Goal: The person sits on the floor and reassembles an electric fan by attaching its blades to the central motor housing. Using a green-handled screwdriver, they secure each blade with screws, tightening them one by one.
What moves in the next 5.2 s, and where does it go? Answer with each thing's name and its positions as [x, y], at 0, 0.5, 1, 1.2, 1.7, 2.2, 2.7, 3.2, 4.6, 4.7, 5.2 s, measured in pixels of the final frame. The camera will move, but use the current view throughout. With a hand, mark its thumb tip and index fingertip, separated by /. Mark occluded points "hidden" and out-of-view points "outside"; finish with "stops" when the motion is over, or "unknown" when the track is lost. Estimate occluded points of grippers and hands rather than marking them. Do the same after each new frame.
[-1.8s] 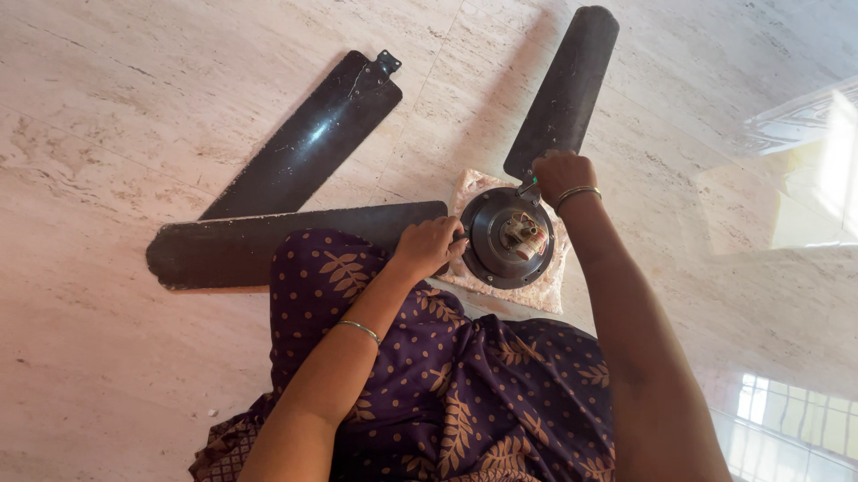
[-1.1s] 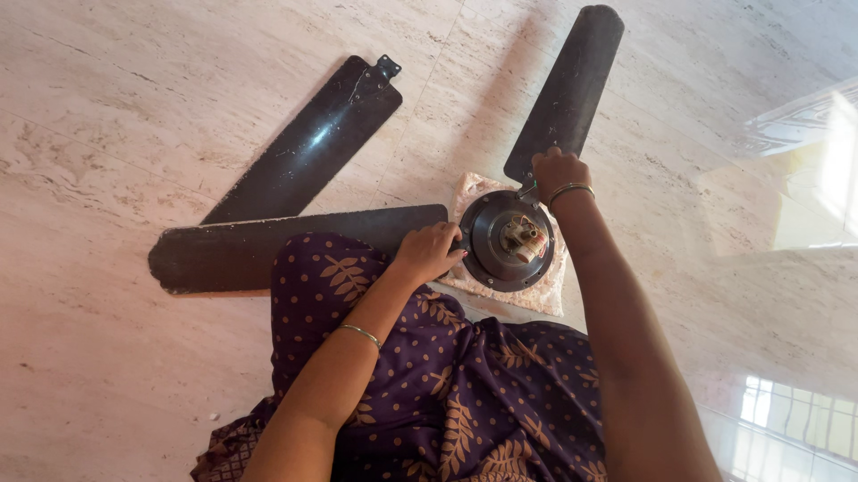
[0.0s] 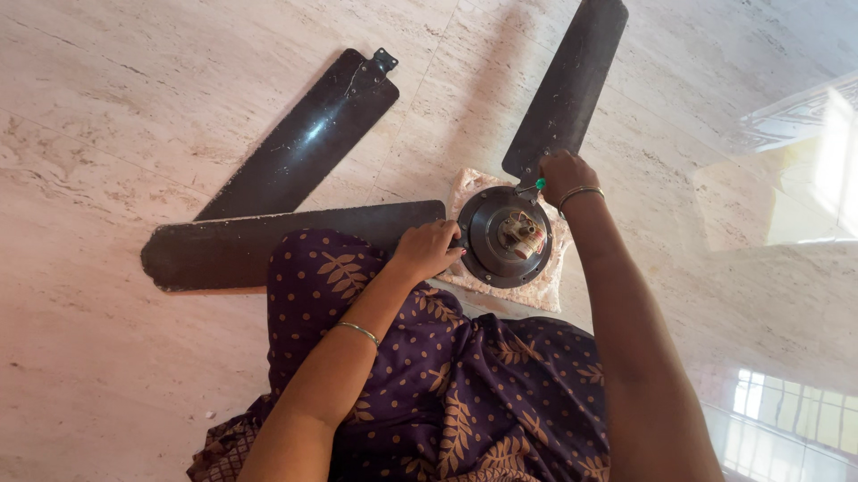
green-handled screwdriver: [539, 185] [534, 188] [539, 195] [568, 222] [567, 287] [562, 289] [561, 284] [567, 287] [552, 196] stops
left hand: [463, 251]/[453, 236] [462, 252]/[452, 237] [461, 254]/[453, 239] [460, 257]/[454, 239] [446, 270]/[445, 224] [443, 270]/[444, 225] [444, 274]/[447, 225] [457, 279]/[458, 218] [464, 290]/[464, 217] stops
right hand: [547, 185]/[544, 178] [536, 191]/[545, 189] [535, 194]/[552, 199] [563, 220]/[569, 227] [570, 289]/[565, 289] [562, 288]/[560, 290] [557, 288]/[566, 280] [561, 289]/[569, 283] [560, 197]/[564, 198] [556, 197]/[564, 197] [561, 190]/[555, 185]

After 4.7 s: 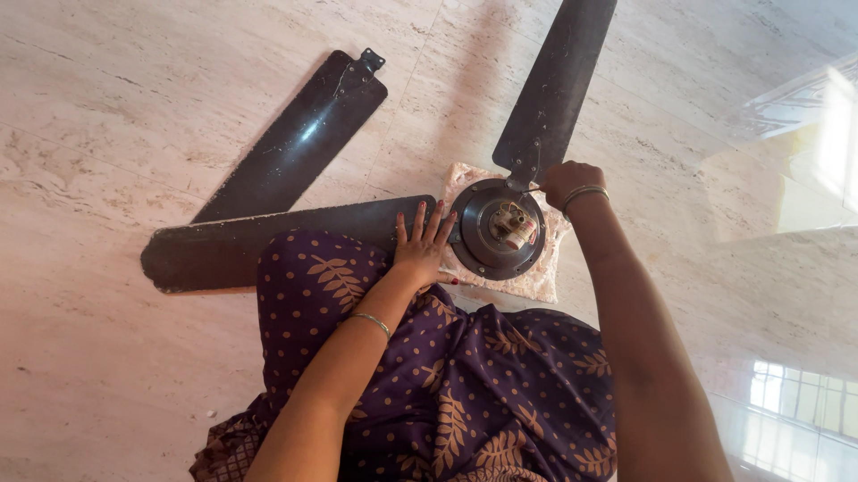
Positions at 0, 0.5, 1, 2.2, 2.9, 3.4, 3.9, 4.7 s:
green-handled screwdriver: [540, 189] [540, 185] [540, 188] [531, 186] [543, 190] [540, 186] [536, 190] [577, 289]
right hand: [545, 188]/[554, 187] [551, 180]/[545, 176] [545, 184]/[551, 181] [529, 184]/[540, 170] [536, 180]/[555, 184] [530, 190]/[549, 181] [532, 196]/[545, 186] [570, 292]/[581, 288]

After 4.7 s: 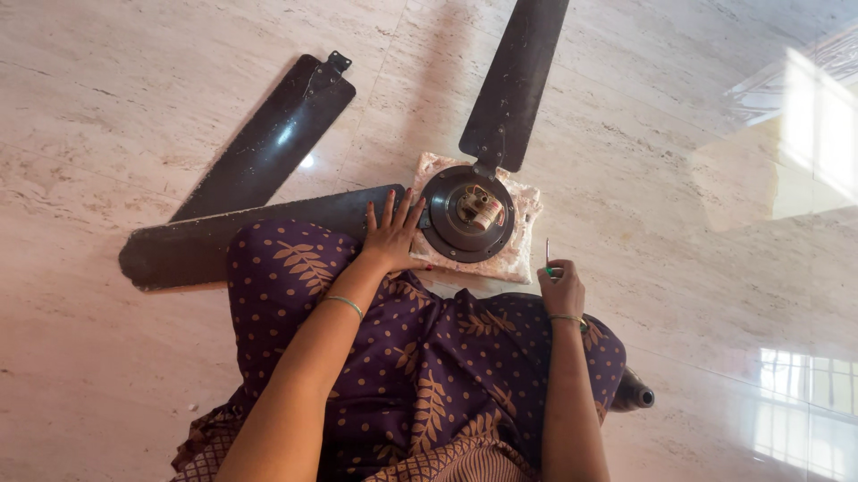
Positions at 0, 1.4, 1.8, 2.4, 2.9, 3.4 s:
green-handled screwdriver: [548, 268] [493, 289] stops
left hand: [428, 271]/[422, 197] [419, 270]/[420, 197] [420, 270]/[418, 196] [417, 266]/[422, 201] [427, 219]/[419, 197] [420, 205]/[422, 198]
right hand: [542, 271]/[553, 267] [486, 295]/[486, 282] stops

